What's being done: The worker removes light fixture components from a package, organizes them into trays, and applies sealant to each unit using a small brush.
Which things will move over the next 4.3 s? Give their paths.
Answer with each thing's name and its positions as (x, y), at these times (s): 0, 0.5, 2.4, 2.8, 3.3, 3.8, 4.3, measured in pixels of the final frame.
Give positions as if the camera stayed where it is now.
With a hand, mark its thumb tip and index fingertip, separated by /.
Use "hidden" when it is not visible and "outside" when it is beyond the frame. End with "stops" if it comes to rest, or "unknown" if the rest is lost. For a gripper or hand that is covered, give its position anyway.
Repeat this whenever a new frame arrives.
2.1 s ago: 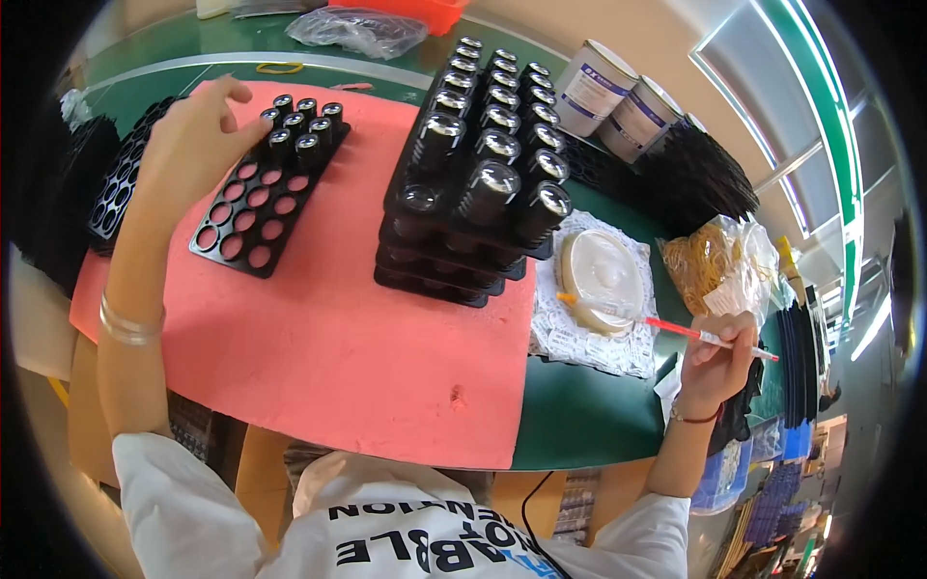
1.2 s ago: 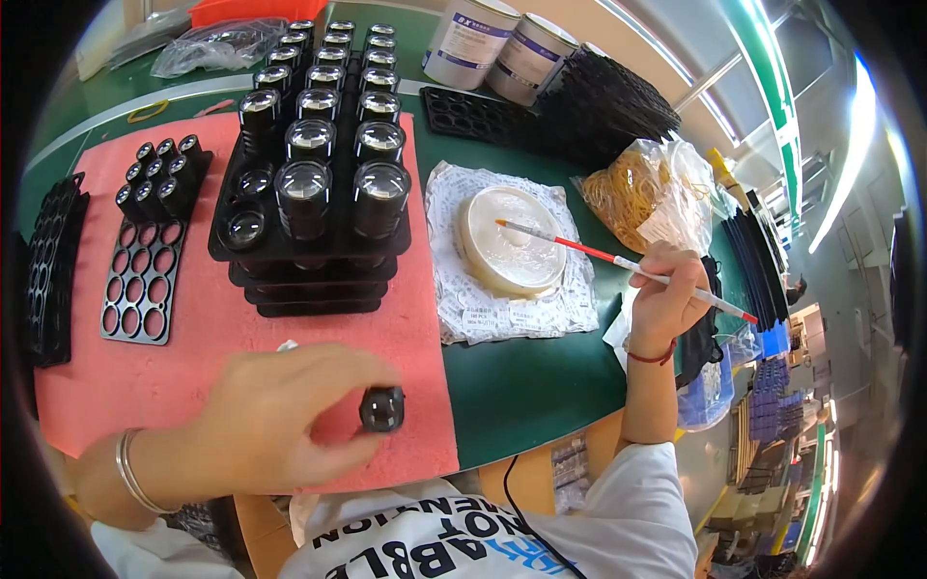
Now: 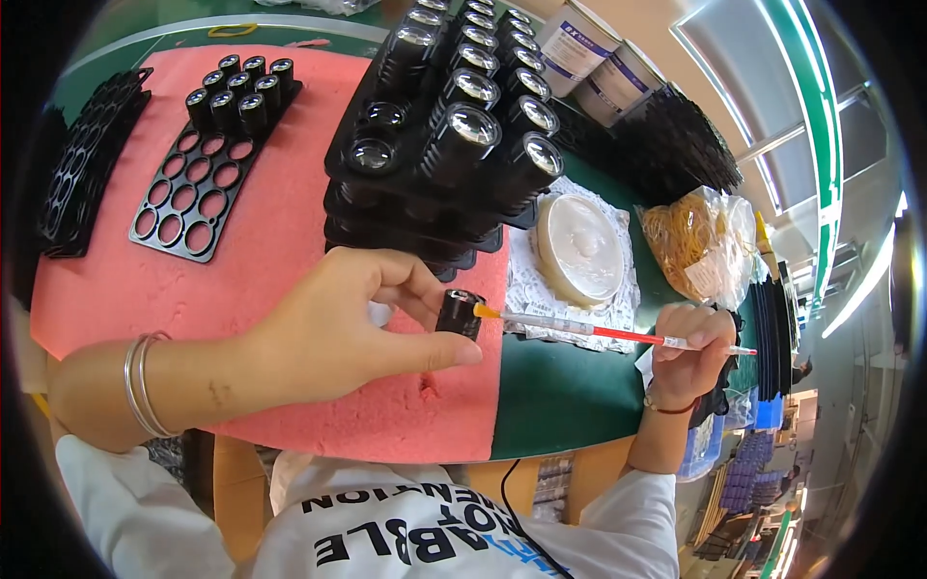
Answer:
red-handled small brush: (616, 333) (610, 329) (635, 317) (637, 322) (637, 322) (640, 315) (677, 293)
black cylindrical lens component: (459, 314) (459, 298) (208, 122) (242, 132) (243, 131) (236, 136) (236, 136)
black cylindrical lens component: (407, 55) (407, 55) (407, 55) (407, 55) (407, 55) (407, 55) (399, 37)
left hand: (465, 360)/(437, 323) (462, 335)/(448, 305) (180, 157)/(177, 118) (236, 155)/(214, 143) (233, 157)/(210, 151) (241, 96)/(217, 96) (389, 69)/(377, 18)
right hand: (732, 347)/(692, 342) (708, 356)/(680, 348) (725, 316)/(696, 323) (729, 324)/(702, 330) (730, 323)/(701, 330) (729, 318)/(700, 323) (740, 319)/(701, 310)

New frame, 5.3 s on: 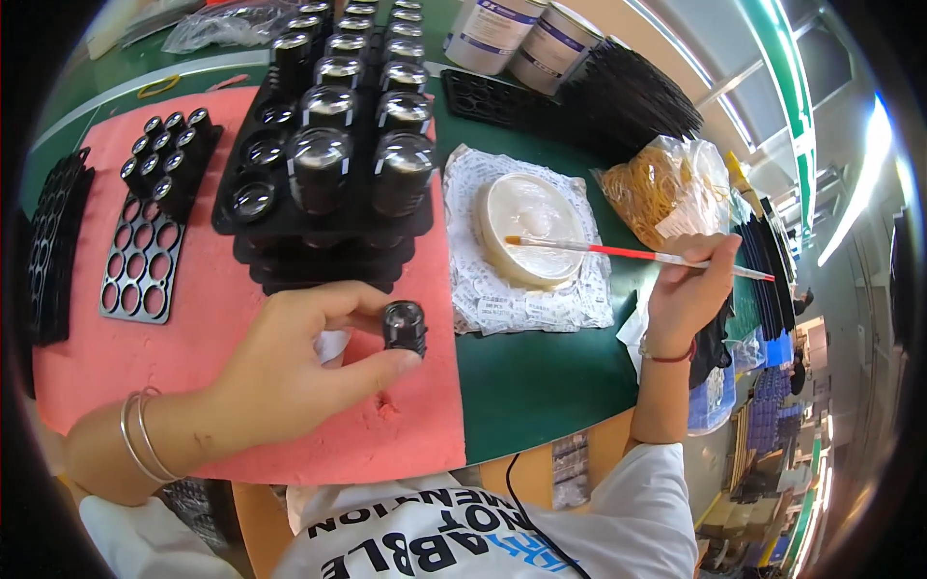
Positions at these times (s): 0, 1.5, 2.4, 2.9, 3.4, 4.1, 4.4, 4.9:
red-handled small brush: (640, 255) (603, 322) (610, 280) (617, 269) (615, 271) (626, 272) (655, 252) (663, 284)
black cylindrical lens component: (404, 327) (413, 316) (413, 375) (125, 196) (139, 200) stops
black cylindrical lens component: (291, 59) (291, 59) (291, 59) (291, 59) (291, 59) (291, 59) (289, 52) (333, 357)
left hand: (403, 361)/(396, 330) (419, 353)/(389, 332) (388, 421)/(393, 370) (125, 227)/(119, 200) (144, 213)/(132, 205) (172, 149)/(162, 116) (268, 77)/(249, 45) (304, 337)/(330, 275)
right hand: (737, 240)/(699, 261) (737, 301)/(689, 309) (726, 265)/(686, 278) (718, 255)/(685, 271) (717, 255)/(684, 272) (725, 259)/(687, 274) (734, 270)/(691, 267) (717, 282)/(675, 286)

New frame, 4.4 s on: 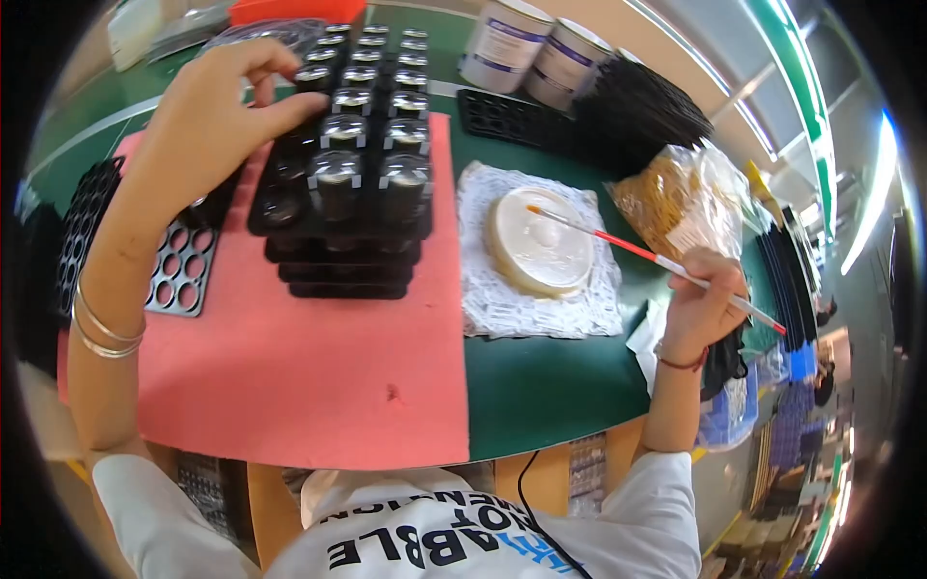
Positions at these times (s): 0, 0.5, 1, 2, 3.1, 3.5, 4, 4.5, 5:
red-handled small brush: (656, 258) (663, 288) (646, 275) (574, 318) (571, 330) (581, 318) (615, 314) (612, 312) (617, 321)
black cylindrical lens component: (313, 83) (342, 335) (395, 344) (406, 324) (411, 324) (415, 325) (354, 363) (166, 187) (165, 202)
left hand: (296, 104)/(277, 75) (325, 323)/(346, 267) (378, 372)/(385, 331) (400, 354)/(396, 329) (408, 360)/(389, 332) (401, 356)/(412, 315) (309, 401)/(323, 339) (156, 209)/(146, 195) (165, 218)/(151, 205)
right hand: (734, 272)/(693, 272) (715, 283)/(677, 290) (747, 250)/(712, 277) (693, 306)/(655, 313) (700, 319)/(658, 322) (702, 304)/(664, 311) (722, 280)/(690, 300) (714, 271)/(685, 293) (720, 278)/(691, 300)

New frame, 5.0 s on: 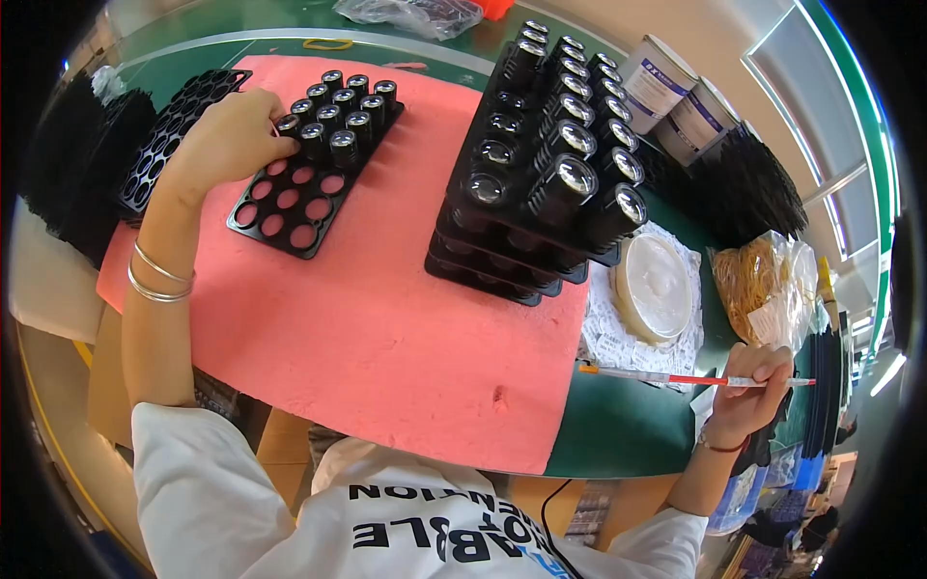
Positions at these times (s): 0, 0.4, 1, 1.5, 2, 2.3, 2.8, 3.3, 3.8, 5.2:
red-handled small brush: (698, 379) (698, 379) (705, 361) (725, 338) (743, 348) (733, 339) (701, 357) (679, 357) (690, 343) (696, 351)
black cylindrical lens component: (523, 62) (523, 62) (523, 62) (512, 50) (536, 392) (532, 368) (552, 328) (551, 330) (557, 336) (555, 340)
left hand: (287, 147)/(272, 129) (284, 145)/(266, 129) (468, 71)/(451, 42) (504, 64)/(482, 30) (505, 399)/(539, 356) (514, 393)/(517, 353) (550, 361)/(530, 337) (552, 365)/(523, 342) (555, 365)/(547, 338) (546, 369)/(556, 341)
right hand: (790, 365)/(762, 377) (790, 363)/(761, 376) (783, 345)/(756, 361) (795, 334)/(763, 343) (797, 365)/(761, 362) (789, 342)/(753, 351) (798, 346)/(767, 361) (778, 368)/(745, 368) (779, 354)/(749, 358) (785, 354)/(753, 363)

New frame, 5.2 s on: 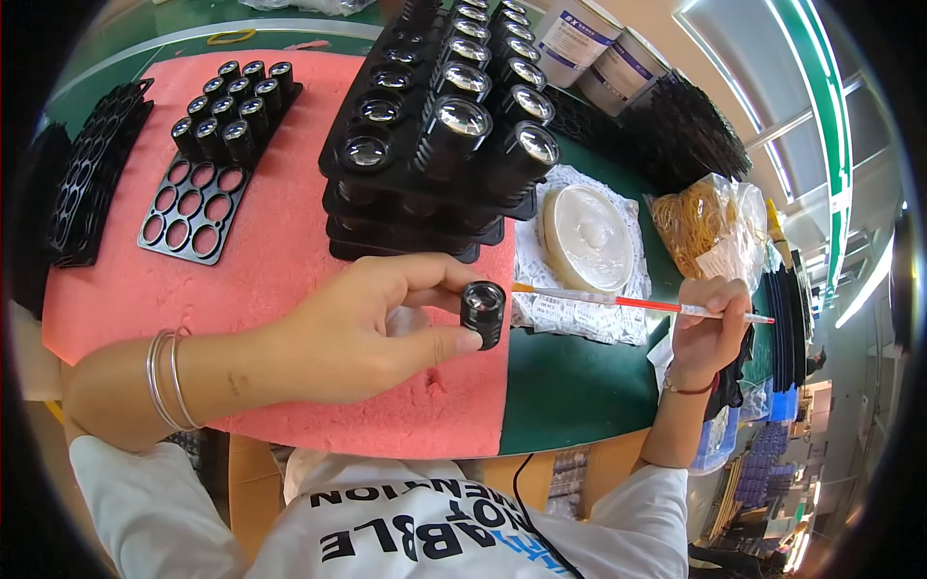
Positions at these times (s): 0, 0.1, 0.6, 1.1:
black cylindrical lens component: (482, 311) (485, 320) (458, 351) (224, 159)
left hand: (476, 344)/(485, 311) (475, 353)/(484, 316) (435, 378)/(444, 334) (196, 201)/(200, 156)

